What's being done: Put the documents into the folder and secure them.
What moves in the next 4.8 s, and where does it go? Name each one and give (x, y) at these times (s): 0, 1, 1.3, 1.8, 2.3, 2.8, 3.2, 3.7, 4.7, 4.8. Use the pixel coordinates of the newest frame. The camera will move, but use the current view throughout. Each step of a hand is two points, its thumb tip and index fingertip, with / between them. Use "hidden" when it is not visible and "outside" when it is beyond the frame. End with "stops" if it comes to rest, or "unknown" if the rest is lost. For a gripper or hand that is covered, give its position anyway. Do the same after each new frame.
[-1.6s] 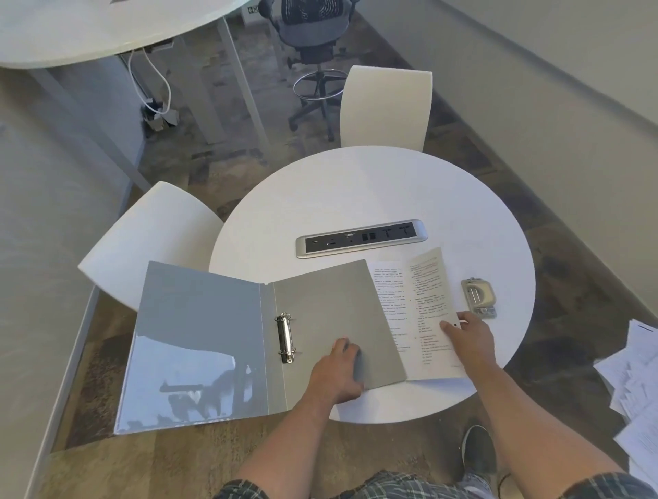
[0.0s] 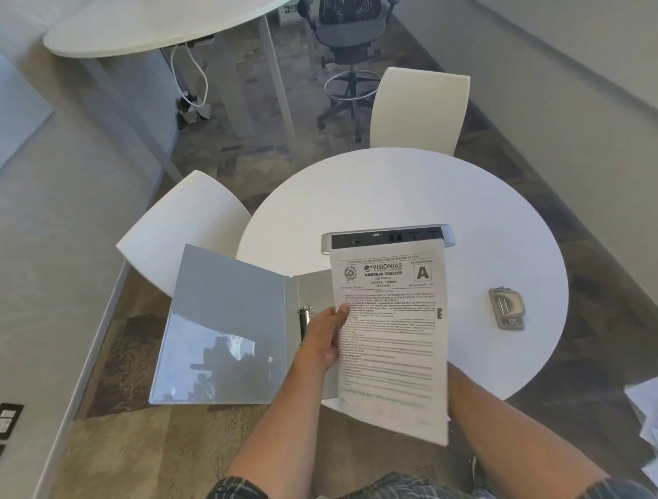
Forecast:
printed paper documents: (391, 337) (353, 332) (353, 332) (349, 326) stops
left hand: (351, 311)/(355, 310) (310, 312)/(310, 317) (312, 310)/(312, 315) (306, 306)/(308, 311) (310, 307)/(310, 310) (306, 309)/(304, 311) (304, 311)/(304, 313) (305, 321)/(304, 313) (310, 343)/(301, 327) (309, 343)/(301, 332)
right hand: (376, 353)/(384, 357) (386, 337)/(391, 337) (384, 329)/(396, 342) (380, 332)/(391, 339) (387, 333)/(394, 341) (392, 331)/(397, 336) (388, 334)/(393, 341) (389, 335)/(392, 338) (384, 345)/(387, 339) (384, 346)/(386, 338)

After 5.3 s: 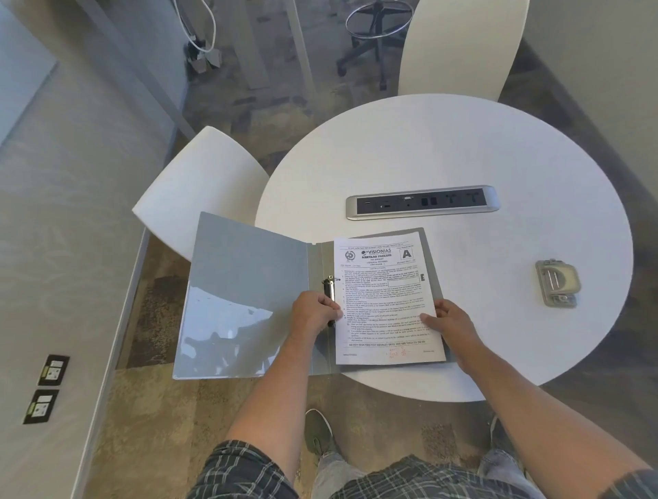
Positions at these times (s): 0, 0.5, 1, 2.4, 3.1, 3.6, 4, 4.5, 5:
left hand: (341, 317)/(338, 314) (345, 317)/(341, 316) (334, 325)/(331, 327) (326, 302)/(325, 312) (329, 308)/(322, 307) (334, 304)/(327, 299) (336, 303)/(334, 298) (343, 310)/(342, 308) (339, 316)/(338, 314)
right hand: (422, 320)/(423, 310) (427, 331)/(438, 302) (357, 346)/(348, 312) (347, 359)/(347, 307) (348, 355)/(349, 309) (349, 354)/(350, 309) (350, 345)/(348, 304) (354, 341)/(346, 302) (347, 322)/(345, 305)

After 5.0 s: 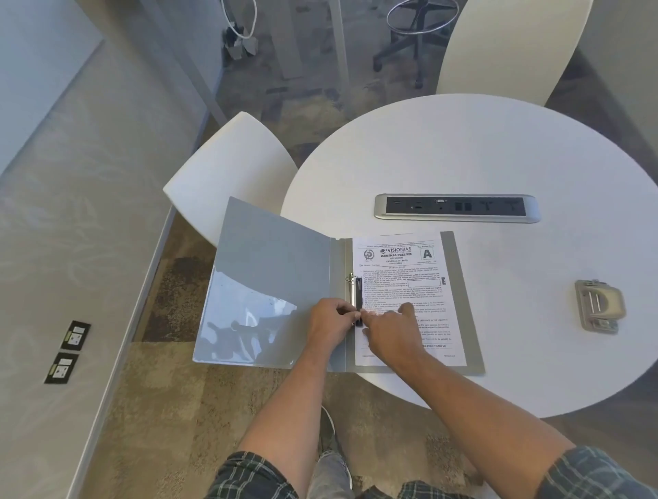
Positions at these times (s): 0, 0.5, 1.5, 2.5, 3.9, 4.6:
printed paper documents: (405, 298) (405, 298) (405, 298) (405, 298) (324, 300) (313, 307)
left hand: (359, 315)/(359, 313) (369, 315)/(355, 311) (358, 312)/(360, 315) (360, 300)/(347, 285) (327, 282)/(301, 294) (278, 310)/(284, 312)
right hand: (368, 322)/(366, 305) (416, 321)/(452, 306) (426, 325)/(456, 315) (407, 323)/(457, 314) (309, 310)/(309, 302) (356, 333)/(351, 310)

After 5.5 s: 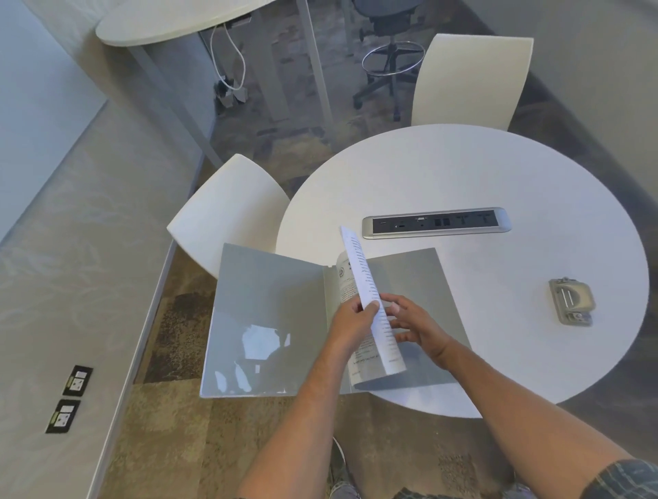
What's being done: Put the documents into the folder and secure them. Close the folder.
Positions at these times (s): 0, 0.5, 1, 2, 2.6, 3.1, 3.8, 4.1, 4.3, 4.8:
printed paper documents: (368, 309) (400, 313) stops
left hand: (377, 301)/(382, 298) (379, 317)/(375, 311) (341, 325)/(340, 329) (356, 321)/(350, 323) (353, 325)/(355, 319) (354, 325)/(354, 333) (353, 328)/(354, 336) (352, 326)/(353, 335) (329, 298)/(321, 287) (267, 256)/(242, 260)
right hand: (388, 306)/(377, 299) (433, 321)/(430, 312) (379, 340)/(363, 310) (370, 360)/(358, 314) (368, 349)/(359, 314) (363, 340)/(364, 326) (370, 335)/(365, 327) (371, 332)/(364, 316) (362, 331)/(367, 322) (367, 339)/(363, 312)

